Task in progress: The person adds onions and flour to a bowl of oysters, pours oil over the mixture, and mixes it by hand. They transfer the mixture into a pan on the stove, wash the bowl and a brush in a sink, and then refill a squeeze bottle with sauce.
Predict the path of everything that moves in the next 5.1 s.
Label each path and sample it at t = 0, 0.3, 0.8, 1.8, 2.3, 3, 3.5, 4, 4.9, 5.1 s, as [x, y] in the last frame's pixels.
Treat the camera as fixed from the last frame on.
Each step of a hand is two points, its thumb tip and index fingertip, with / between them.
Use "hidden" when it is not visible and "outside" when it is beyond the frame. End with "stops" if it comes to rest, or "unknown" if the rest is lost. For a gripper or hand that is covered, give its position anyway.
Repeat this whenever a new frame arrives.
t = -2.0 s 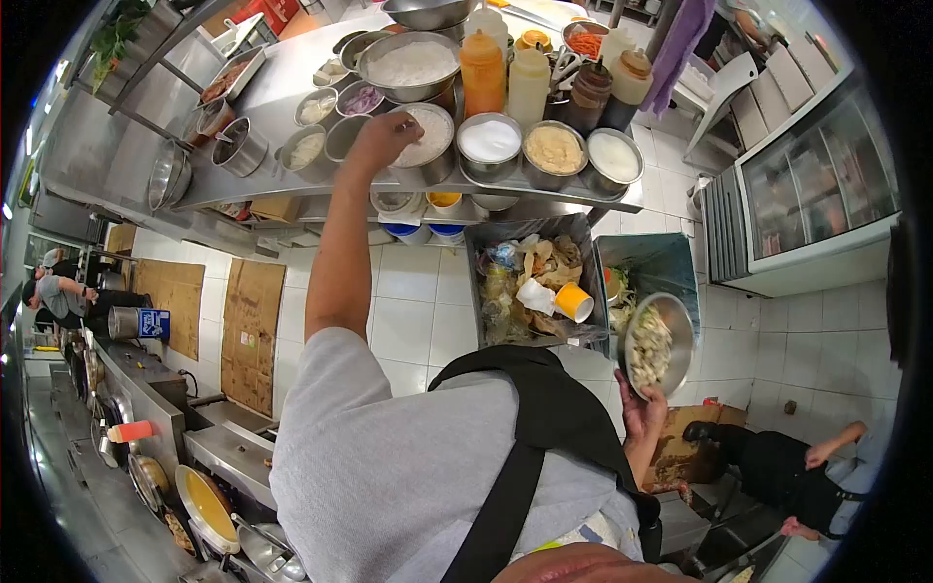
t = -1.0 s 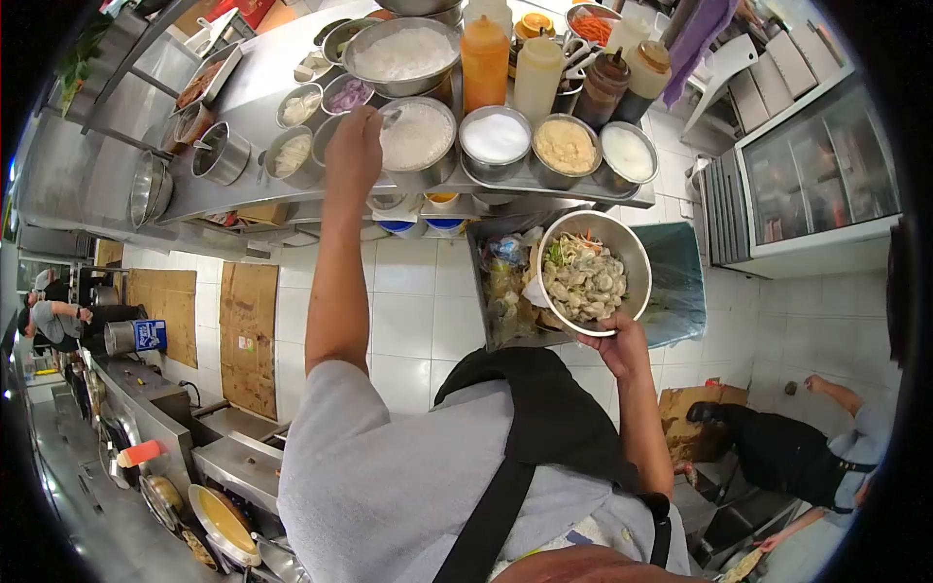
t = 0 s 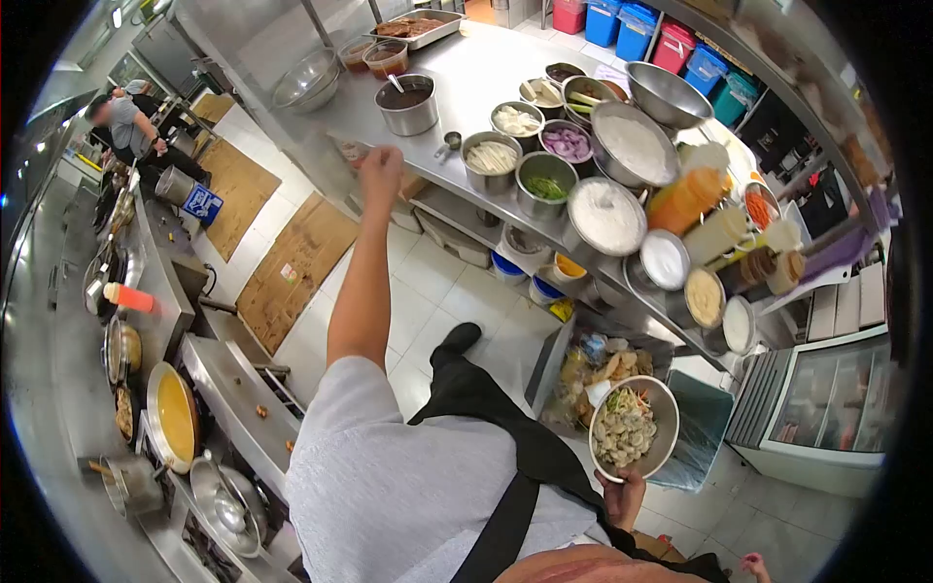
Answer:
steel bowl of oysters: [634, 429] [567, 337] [489, 272] [420, 346] [439, 441] [462, 501] [436, 537] [372, 579] stops
long-handled metal spoon: [395, 83] [395, 83] [393, 88] [375, 90] [549, 258] hidden hidden [575, 335] [551, 468] [475, 535]
purple cleaning cloth: hidden hidden hidden [316, 530] [316, 530] [316, 530] [316, 530] [316, 530] [324, 523] [375, 549]
left hand: [398, 153]/[398, 155] [386, 73]/[387, 68] [386, 82]/[386, 74] [342, 95]/[351, 90] [496, 264]/[508, 266] [556, 341]/[556, 338] [564, 323]/[574, 320] [558, 333]/[555, 328] [525, 443]/[518, 442] [463, 503]/[458, 497]
right hand: [623, 472]/[627, 449] [550, 378]/[557, 362] [474, 309]/[488, 298] [392, 371]/[409, 364] [402, 447]/[418, 440] [425, 502]/[438, 493] [406, 520]/[423, 518] [373, 560]/[380, 560] [329, 531]/[326, 534] [355, 557]/[371, 563]

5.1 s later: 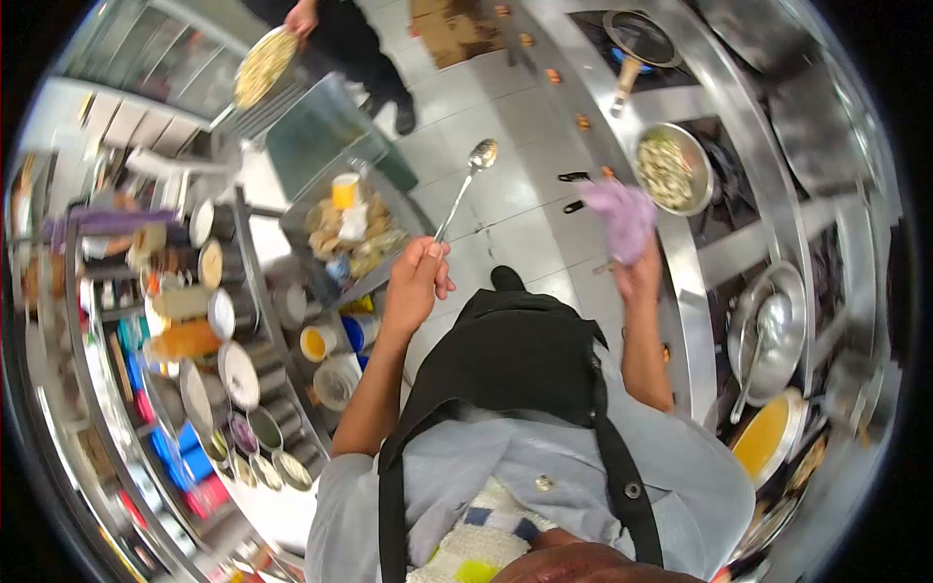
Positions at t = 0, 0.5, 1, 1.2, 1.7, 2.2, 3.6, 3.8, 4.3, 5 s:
steel bowl of oysters: [674, 169] [674, 169] [674, 169] [674, 169] [672, 163] [454, 128] [247, 215] [243, 217] [242, 213] [244, 205]
long-handled metal spoon: [465, 189] [530, 227] [538, 223] [534, 210] [435, 196] [187, 297] [202, 289] [195, 278] [180, 249] [193, 242]
purple cleaning cloth: [621, 216] [572, 180] [705, 266] [713, 275] [711, 271] hidden hidden hidden hidden hidden
left hand: [437, 245]/[448, 251] [513, 255]/[515, 269] [491, 257]/[493, 272] [488, 247]/[492, 262] [376, 223]/[383, 222] [181, 321]/[184, 319] [193, 319]/[198, 315] [183, 311]/[188, 308] [172, 269]/[176, 266] [182, 269]/[187, 266]
right hand: [647, 221]/[638, 200] [577, 177]/[578, 161] [706, 260]/[715, 269] [713, 262]/[731, 275] [673, 192]/[667, 192] [500, 146]/[499, 148] [268, 186]/[273, 190] [264, 187]/[270, 193] [265, 185]/[271, 189] [267, 178]/[272, 183]

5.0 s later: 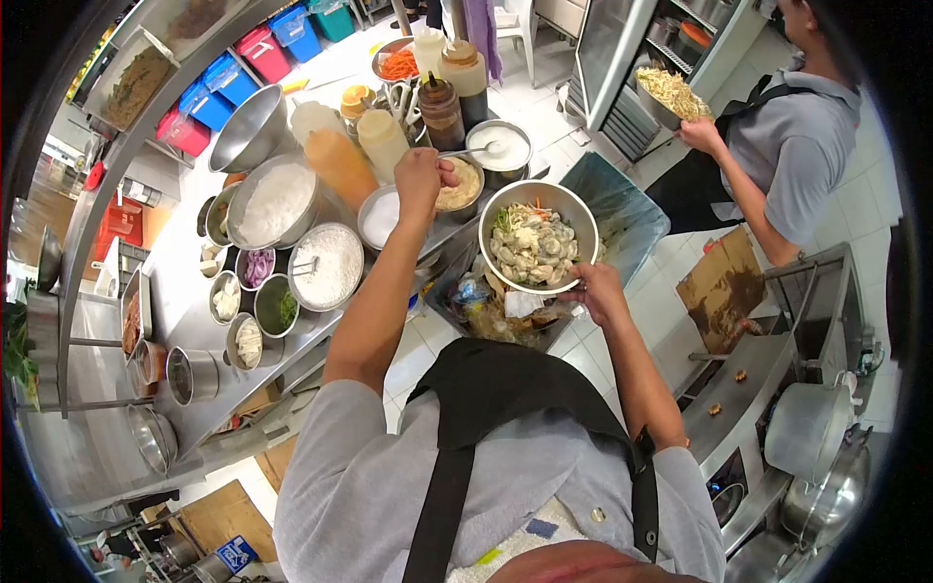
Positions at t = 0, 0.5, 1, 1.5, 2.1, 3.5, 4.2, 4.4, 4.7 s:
steel bowl of oysters: [538, 236] [539, 229] [536, 231] [531, 238] [524, 240] [435, 349] [384, 360] stops
long-handled metal spoon: [472, 150] [498, 196] [428, 175] [426, 190] [414, 207] stops
handful of sliced red onion: hidden hidden hidden hidden hidden [267, 256] [223, 273] [280, 339] [349, 371]
left hand: [433, 150]/[439, 152] [448, 196]/[454, 197] [401, 190]/[403, 185] [390, 193]/[395, 196] [404, 199]/[402, 195] [263, 271]/[265, 247] [219, 273]/[221, 262] [274, 331]/[277, 319] [338, 356]/[339, 341]
right hand: [574, 267]/[568, 267] [575, 258]/[570, 259] [575, 260]/[569, 260] [571, 264]/[565, 263] [565, 264]/[558, 263] [474, 373]/[474, 368] [426, 377]/[426, 374] stops

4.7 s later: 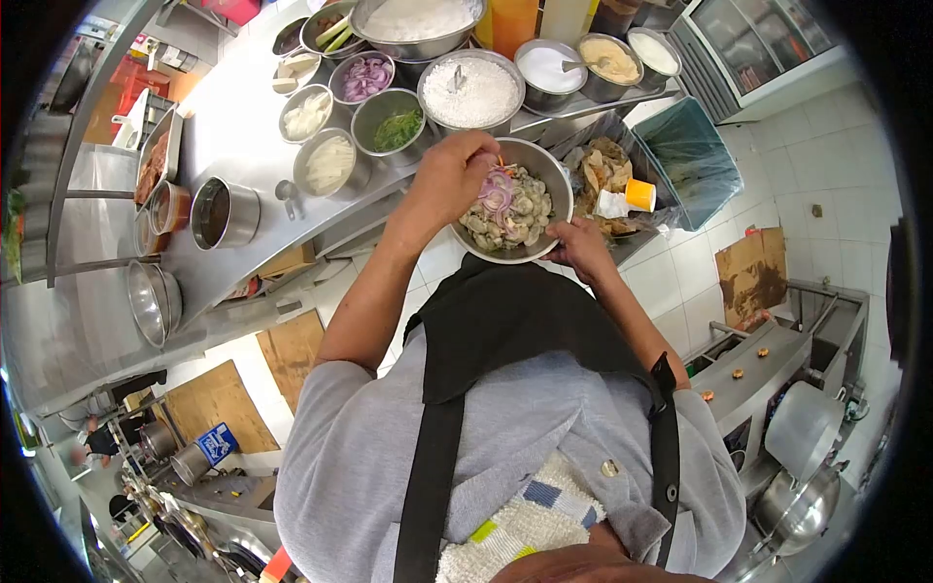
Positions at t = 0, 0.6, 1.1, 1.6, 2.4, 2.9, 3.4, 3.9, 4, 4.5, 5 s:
metal flour spoon: [458, 77] [447, 84] [475, 118] [451, 90] [455, 91] [456, 91] [457, 91] [463, 95] [459, 94] [463, 93] [468, 95]
handful of sliced red onion: [496, 189] [507, 178] [510, 176] [504, 177] hidden hidden hidden hidden hidden hidden hidden
left hand: [490, 168]/[495, 151] [435, 73]/[427, 71] [427, 120]/[434, 118] [423, 93]/[428, 91] [415, 91]/[422, 89] [418, 93]/[427, 91] [426, 94]/[434, 93] [434, 98]/[440, 95] [425, 98]/[434, 95] [433, 93]/[440, 94] [441, 96]/[445, 94]
right hand: [551, 226]/[544, 227] [568, 218]/[560, 216] stops

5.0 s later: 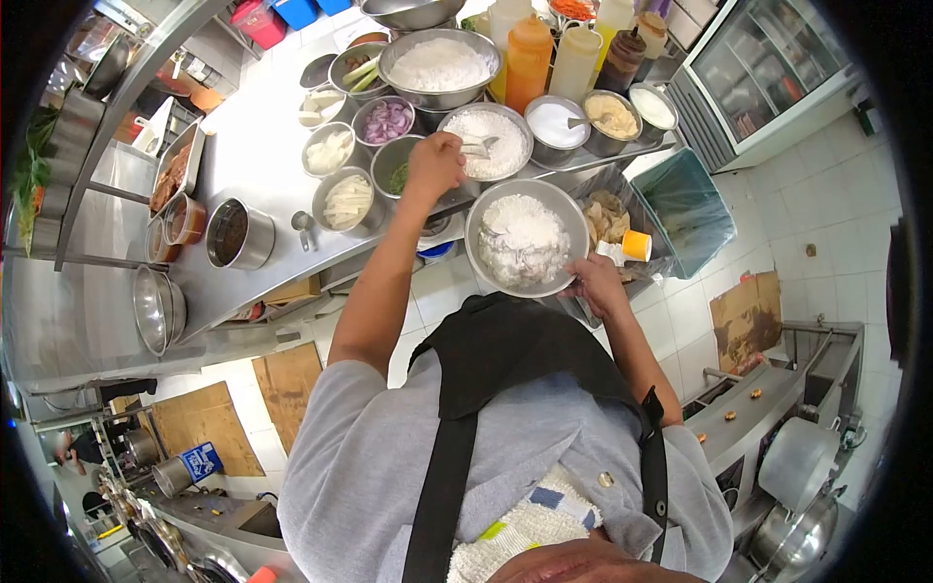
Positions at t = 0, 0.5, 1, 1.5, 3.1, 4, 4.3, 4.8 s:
steel bowl of oysters: [528, 238] [527, 238] [533, 238] [574, 241] hidden [593, 225] stops
metal flour spoon: [480, 144] [485, 147] [478, 148] [466, 146] [452, 181] [524, 167] [539, 181] [561, 202]
right hand: [569, 262]/[564, 261] [569, 262]/[564, 259] [575, 264]/[569, 261] [612, 274]/[605, 270] unknown

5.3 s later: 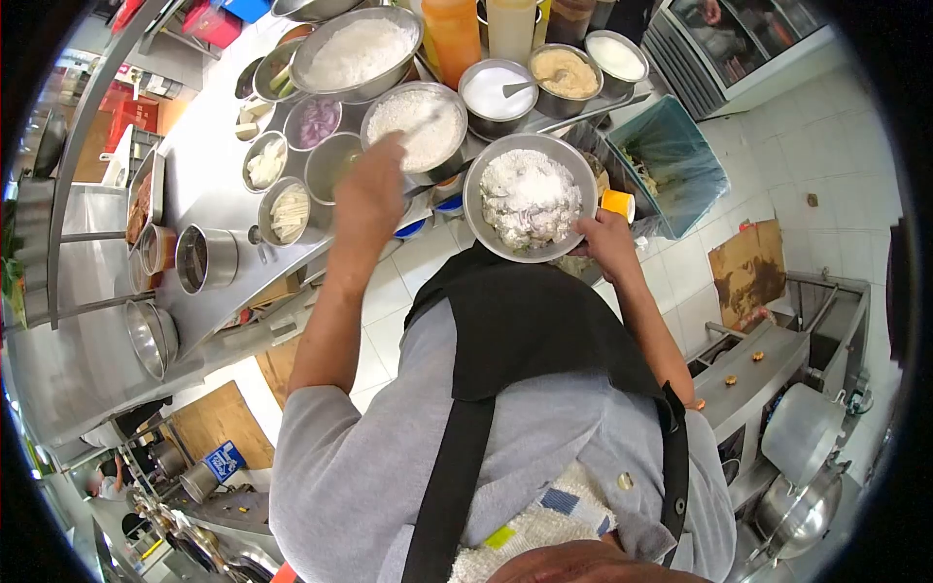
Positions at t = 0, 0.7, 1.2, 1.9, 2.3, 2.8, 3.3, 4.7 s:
steel bowl of oysters: [529, 197] [533, 200] [535, 195] [542, 195] [566, 186] [617, 211] [651, 234] [626, 286]
metal flour spoon: [420, 127] [514, 173] [518, 148] [399, 126] [391, 130] [391, 130] [391, 130] hidden
squeeze bottle of yellow oil: hidden hidden hidden outside outside outside hidden [589, 254]
left hand: [404, 159]/[404, 143] [496, 186]/[498, 178] [474, 170]/[483, 165] [371, 129]/[371, 115] outside outside unknown
right hand: [577, 220]/[569, 221] [573, 226]/[567, 230] [577, 225]/[570, 224] [585, 225]/[578, 223] [599, 226]/[593, 220] [624, 264]/[618, 264] [651, 282]/[644, 275] [616, 327]/[608, 324]

